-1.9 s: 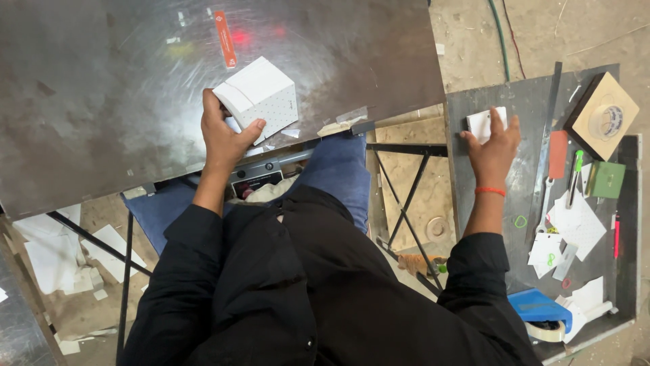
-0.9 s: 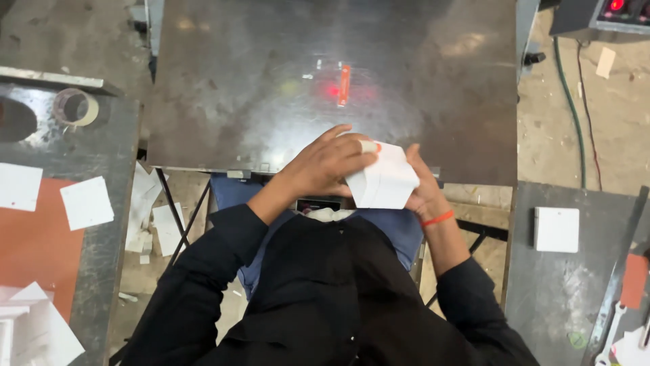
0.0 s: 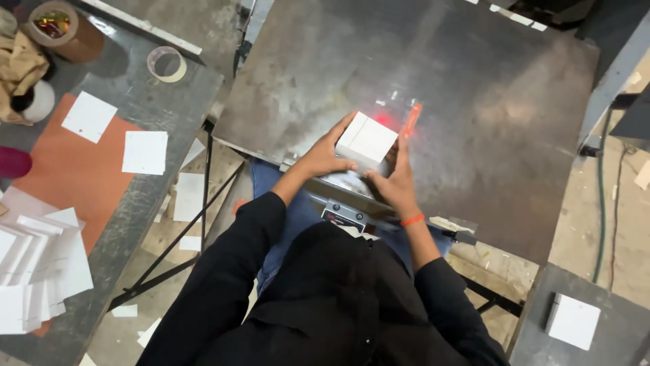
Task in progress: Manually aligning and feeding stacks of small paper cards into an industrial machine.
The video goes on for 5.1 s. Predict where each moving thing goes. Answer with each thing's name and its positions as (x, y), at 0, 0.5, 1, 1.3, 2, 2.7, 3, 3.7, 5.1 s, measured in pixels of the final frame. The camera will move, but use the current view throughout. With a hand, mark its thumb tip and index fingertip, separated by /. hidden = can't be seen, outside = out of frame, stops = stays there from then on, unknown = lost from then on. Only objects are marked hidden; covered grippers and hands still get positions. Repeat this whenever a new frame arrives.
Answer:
thick stack of white cards: (366, 143) (355, 142) (363, 131) (378, 142) (394, 160) (397, 161) (412, 185) (601, 319) (598, 325)
left hand: (356, 166)/(352, 113) (349, 164)/(335, 115) (352, 151)/(339, 106) (363, 166)/(357, 115) (381, 183)/(375, 133) (380, 172)/(381, 133) (411, 172)/(413, 150) (426, 181)/(432, 178) (430, 186)/(434, 185)
right hand: (366, 172)/(404, 127) (361, 166)/(385, 120) (361, 154)/(379, 123) (380, 167)/(399, 132) (399, 183)/(417, 154) (399, 180)/(421, 155) (430, 195)/(426, 183) (626, 340)/(614, 328) (574, 308)/(602, 316)

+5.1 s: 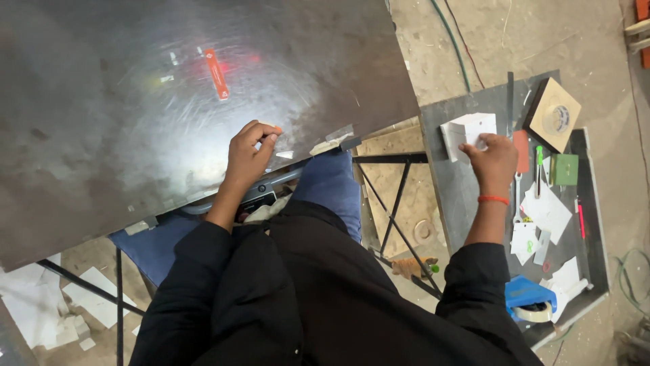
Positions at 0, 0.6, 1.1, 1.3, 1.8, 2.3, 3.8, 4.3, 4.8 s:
white paper card: hidden (506, 123) (253, 4) (211, 84) (216, 68) (183, 71) hidden hidden hidden
left hand: (272, 136)/(277, 132) (244, 198)/(263, 200) (267, 204)/(266, 196) (264, 193)/(266, 185) (266, 199)/(268, 186) (270, 189)/(271, 182) (199, 175)/(215, 169) (203, 170)/(213, 171) (223, 181)/(229, 181)
right hand: (461, 145)/(483, 137) (508, 140)/(502, 135) (277, 62)/(245, 28) (248, 96)/(227, 82) (246, 92)/(232, 74) (212, 93)/(194, 84) (404, 133)/(398, 122) (474, 149)/(496, 147) (495, 173)/(494, 176)

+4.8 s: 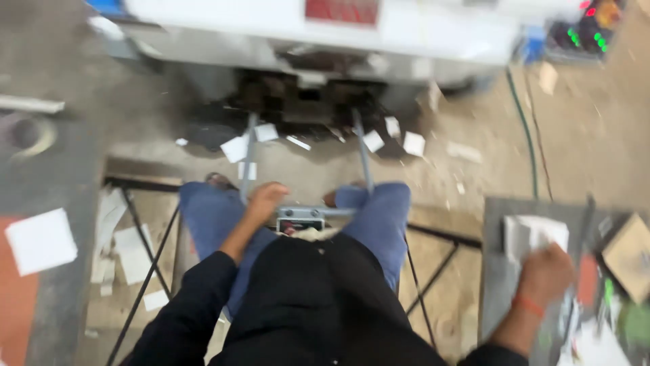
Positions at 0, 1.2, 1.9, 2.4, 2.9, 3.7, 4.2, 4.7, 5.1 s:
white paper card: hidden hidden hidden hidden (282, 73) (14, 275) (7, 276) outside outside
white paper card: hidden hidden hidden (538, 236) (385, 103) outside hidden hidden hidden
left hand: (282, 192)/(286, 193) (39, 294)/(25, 286) (276, 201)/(278, 192) (278, 191)/(279, 185) (330, 123)/(325, 96) (61, 273)/(48, 263) (270, 204)/(272, 196) (266, 194)/(267, 191) (294, 205)/(299, 197)

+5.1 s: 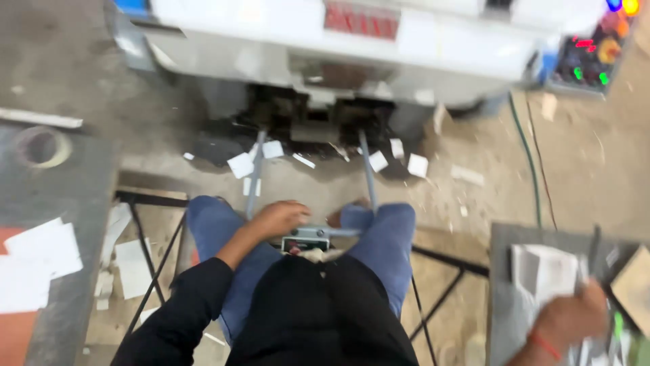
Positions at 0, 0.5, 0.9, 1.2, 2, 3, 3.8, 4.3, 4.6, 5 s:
white paper card: hidden (310, 132) (48, 245) (29, 282) (24, 266) (24, 266) hidden hidden hidden hidden
white paper card: (582, 272) (325, 130) (322, 81) outside hidden (309, 115) (27, 277) (23, 281) (21, 284) (18, 287)
left hand: (305, 218)/(309, 210) (329, 188)/(324, 148) (72, 259)/(61, 244) (59, 285)/(43, 279) (291, 214)/(288, 210) (337, 163)/(329, 125) (65, 284)/(47, 279) (267, 214)/(265, 201) (278, 215)/(277, 208) (287, 207)/(289, 200)
right hand: (571, 294)/(565, 284) (345, 151)/(336, 134) (324, 96)/(330, 89) (315, 14)/outside (529, 283)/(552, 293) (362, 149)/(356, 130) outside (505, 234)/(507, 236) (526, 268)/(548, 285) (559, 286)/(556, 289)

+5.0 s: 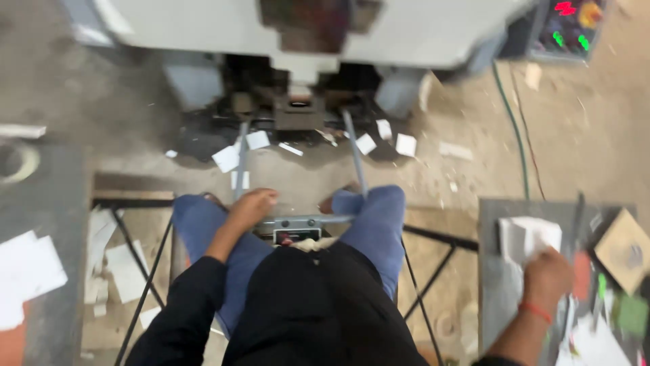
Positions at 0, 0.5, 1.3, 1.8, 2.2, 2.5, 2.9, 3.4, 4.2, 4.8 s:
white paper card: hidden (299, 100) (8, 292) outside outside outside outside outside hidden hidden
white paper card: (536, 242) (352, 107) outside hidden hidden hidden (298, 53) (207, 213) outside outside
white paper card: hidden hidden hidden hidden hidden (529, 247) (452, 123) (293, 105) hidden hidden
left hand: (272, 202)/(274, 195) (325, 142)/(313, 106) (53, 296)/(33, 292) (267, 207)/(269, 197) (274, 208)/(272, 203) (276, 206)/(276, 200) (329, 135)/(322, 130) (202, 235)/(210, 219) (288, 234)/(298, 227) outside
right hand: (545, 258)/(543, 260) (368, 139)/(361, 121) (298, 1)/outside (481, 204)/(481, 202) (525, 251)/(542, 262) (537, 260)/(538, 267) (466, 158)/(465, 142) (305, 126)/(295, 112) (398, 195)/(400, 188) (542, 243)/(551, 245)

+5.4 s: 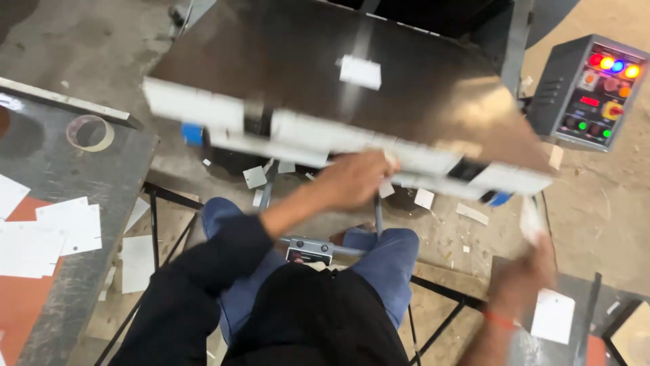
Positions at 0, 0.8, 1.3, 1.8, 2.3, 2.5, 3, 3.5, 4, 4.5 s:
white paper card: (361, 72) (6, 233) (26, 234) (26, 234) (26, 234) (26, 234) (26, 234) hidden hidden hidden
white paper card: (532, 220) (351, 85) hidden hidden hidden (376, 63) (303, 195) (32, 233) (27, 238) (27, 238)
white paper card: hidden hidden hidden hidden (583, 333) (569, 241) (335, 138) (367, 38) hidden hidden
left hand: (385, 182)/(387, 173) (53, 247)/(43, 235) (256, 221)/(250, 207) (284, 226)/(281, 221) (301, 216)/(302, 212) (352, 186)/(346, 186) (295, 229)/(301, 201) (68, 245)/(58, 238) (282, 230)/(285, 224) (297, 224)/(296, 219)
right hand: (529, 256)/(533, 240) (345, 101)/(353, 89) (425, 231)/(427, 226) (529, 334)/(525, 325) (552, 321)/(551, 315) (567, 280)/(569, 268) (340, 158)/(333, 142) (356, 65)/(367, 44) (524, 255)/(519, 257) (536, 327)/(539, 319)

